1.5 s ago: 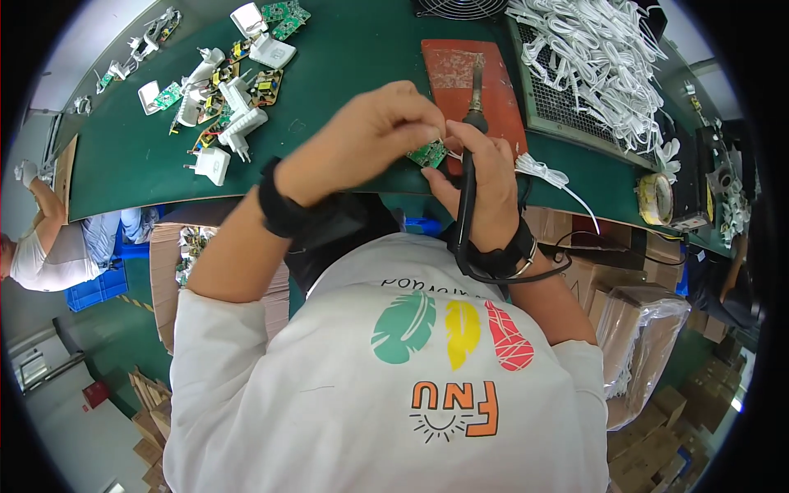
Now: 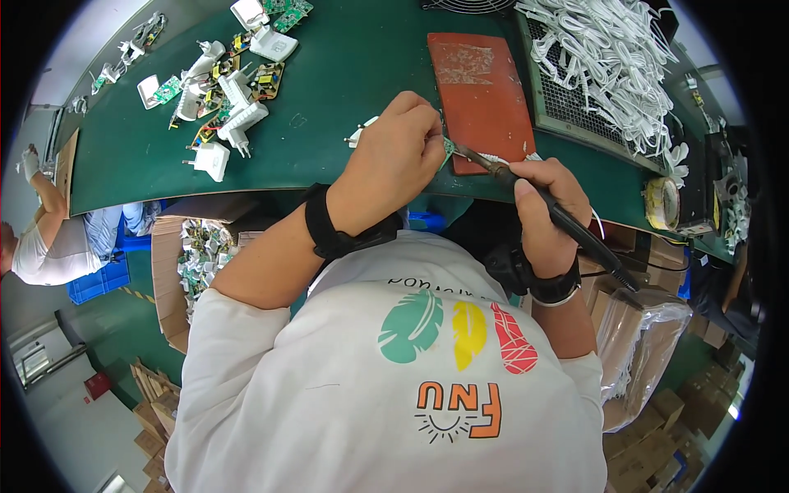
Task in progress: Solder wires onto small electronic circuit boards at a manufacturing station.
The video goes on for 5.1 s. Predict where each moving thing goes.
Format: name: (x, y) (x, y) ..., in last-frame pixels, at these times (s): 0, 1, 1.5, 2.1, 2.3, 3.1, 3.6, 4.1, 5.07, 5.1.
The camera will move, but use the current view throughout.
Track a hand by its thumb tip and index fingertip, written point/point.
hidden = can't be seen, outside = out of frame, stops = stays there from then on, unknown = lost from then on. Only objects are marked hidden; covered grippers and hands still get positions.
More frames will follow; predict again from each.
black soldering iron: (542, 205) (630, 122) (609, 71) (568, 156) (534, 143) (551, 154) (573, 142) (569, 137) (554, 131) (553, 132)
green circuit board with white plug: (445, 150) (362, 81) hidden hidden hidden hidden hidden hidden hidden hidden
bundled white cable: (528, 160) (470, 96) hidden hidden hidden hidden hidden hidden hidden hidden
green circuit board with white plug: (276, 6) (276, 6) (276, 6) (350, 47) (418, 57) (433, 144) (478, 126) (481, 127) (479, 116) (478, 115)
bundled white cable: hidden hidden hidden (547, 142) (573, 159) (528, 151) (517, 133) (512, 129) (502, 122) (501, 123)
left hand: (436, 139)/(432, 134) (399, 32)/(392, 24) outside (342, 24)/(344, 22) (382, 53)/(402, 44) (408, 170)/(435, 142) (459, 129)/(463, 118) (464, 131)/(467, 119) (456, 137)/(468, 110) (450, 141)/(464, 113)
right hand: (524, 187)/(519, 172) (615, 88)/(625, 66) (606, 81)/(597, 40) (554, 160)/(554, 118) (510, 147)/(525, 102) (508, 143)/(537, 102) (518, 135)/(552, 90) (515, 128)/(548, 87) (506, 116)/(535, 80) (503, 116)/(529, 80)

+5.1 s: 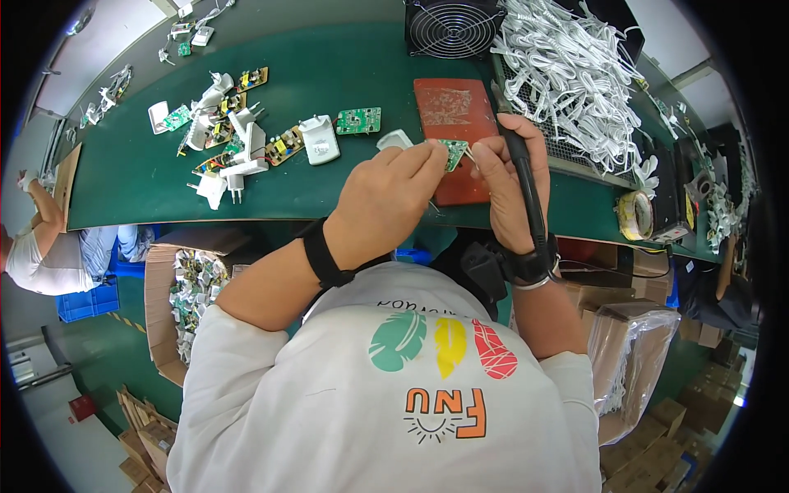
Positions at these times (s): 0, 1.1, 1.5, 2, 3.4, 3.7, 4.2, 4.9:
black soldering iron: (520, 163) (501, 214) (512, 246) (524, 244) (554, 108) (526, 103) (587, 159) (514, 186)
green circuit board with white plug: (452, 154) (424, 189) (429, 190) (429, 188) (264, 15) (210, 43) stops
bundled white cable: (475, 159) (460, 201) (471, 204) (467, 203) outside (303, 29) stops
green circuit board with white plug: (359, 121) (359, 121) (359, 121) (359, 121) (359, 121) (364, 102) (380, 121) (398, 145)
bundled white cable: hidden hidden hidden hidden hidden hidden (550, 140) (502, 149)
left hand: (430, 178)/(442, 153) (417, 185)/(415, 180) (419, 183)/(415, 180) (419, 179)/(413, 174) outside (359, 82)/(351, 75) (396, 163)/(400, 153) (453, 174)/(449, 181)
right hand: (475, 153)/(498, 119) (470, 215)/(484, 172) (495, 236)/(489, 213) (502, 234)/(495, 213) (549, 102)/(550, 74) (529, 91)/(513, 59) (542, 142)/(575, 109) (477, 185)/(497, 150)

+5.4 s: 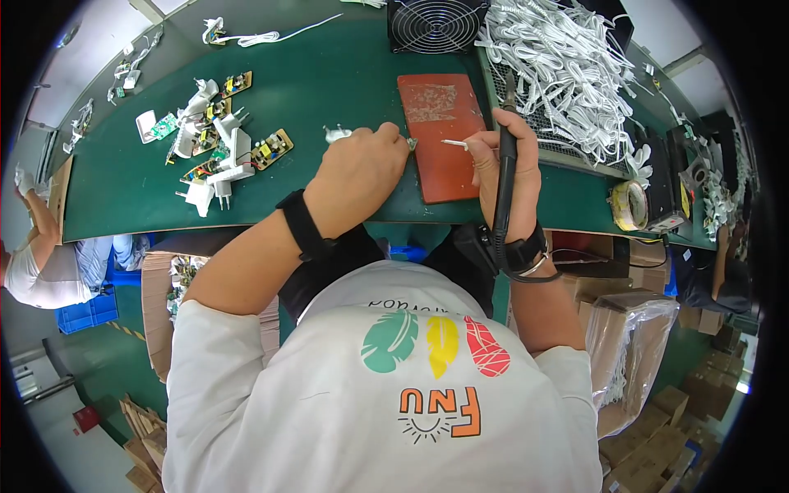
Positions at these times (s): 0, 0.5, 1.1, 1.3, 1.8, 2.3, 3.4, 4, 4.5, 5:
black soldering iron: (507, 160) (519, 166) (516, 168) (515, 167) (479, 180) (444, 181) (506, 222) (506, 218) (603, 183) (568, 127)
green circuit board with white plug: (408, 144) (438, 147) (439, 151) (439, 151) (413, 156) (402, 181) (410, 181) (412, 177) (387, 166) (224, 14)
bundled white cable: (464, 144) (479, 151) (489, 156) (488, 161) (510, 143) (492, 152) (486, 156) (486, 157) (484, 159) outside
left hand: (388, 162)/(393, 151) (428, 148)/(426, 145) (432, 152)/(427, 149) (429, 152)/(428, 148) (397, 185)/(405, 169) (388, 193)/(396, 180) (405, 171)/(400, 169) (412, 170)/(409, 166) (441, 193)/(440, 190) outside
right hand: (469, 145)/(492, 113) (485, 142)/(507, 113) (473, 153)/(506, 124) (470, 159)/(505, 128) (447, 175)/(469, 134) (418, 197)/(426, 153) (481, 208)/(471, 192) (482, 203)/(472, 188) (600, 172)/(604, 148) (564, 126)/(567, 93)

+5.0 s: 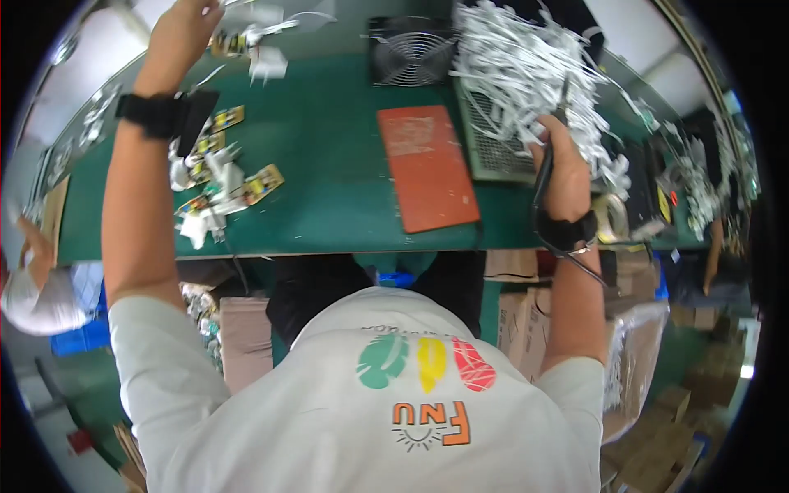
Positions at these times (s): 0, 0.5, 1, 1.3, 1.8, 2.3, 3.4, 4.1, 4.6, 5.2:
black soldering iron: (549, 154) (570, 140) (596, 204) (479, 201) (496, 206) (494, 207) (463, 202) (487, 199) (487, 199) (439, 221)
green circuit board with white plug: (229, 44) (188, 67) stops
green circuit board with white plug: (261, 184) (277, 179) (334, 188) (378, 197) (412, 197) (424, 200) (413, 193) (407, 198) (407, 198) (385, 208)
bundled white cable: hidden hidden (516, 186) (444, 204) (458, 200) (454, 197) (443, 158) (465, 204) (463, 203) (485, 203)
left hand: (235, 18)/(227, 8) (278, 175)/(271, 172) (373, 196)/(381, 184) (364, 217)/(368, 208) (401, 198)/(401, 187) (414, 203)/(414, 191) (406, 192)/(410, 180) (404, 199)/(403, 189) (404, 198)/(404, 187) (374, 240)/(379, 231)
right hand: (545, 153)/(548, 121) (559, 143)/(565, 110) (559, 168)/(593, 146) (437, 208)/(459, 164) (454, 207)/(478, 165) (458, 204)/(477, 162) (442, 191)/(454, 157) (446, 196)/(475, 164) (445, 193)/(476, 163) (422, 224)/(424, 192)

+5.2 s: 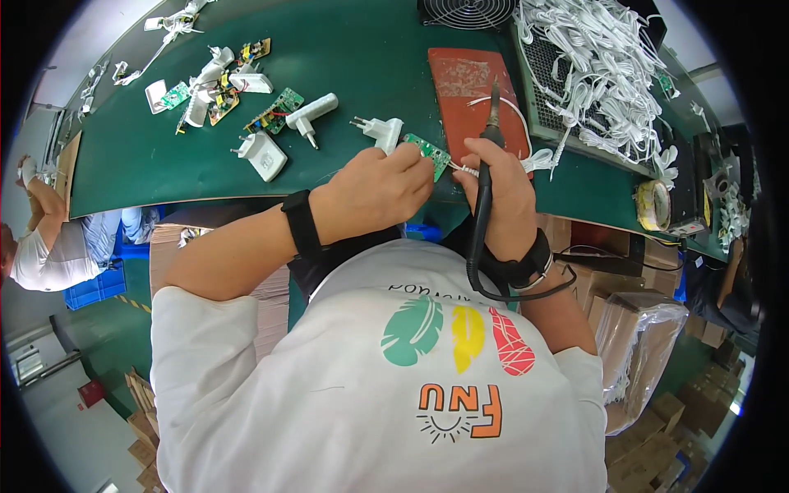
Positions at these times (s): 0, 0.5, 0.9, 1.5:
black soldering iron: (485, 175) (474, 172) (549, 218) (546, 212)
green circuit board with white plug: (428, 154) (436, 167) (442, 167) (444, 168)
left hand: (409, 190)/(416, 180) (436, 171)/(438, 155) (432, 157)/(424, 151) (436, 155)/(428, 150)
right hand: (464, 176)/(471, 141) (445, 183)/(460, 133) (520, 200)/(525, 174) (517, 199)/(509, 183)

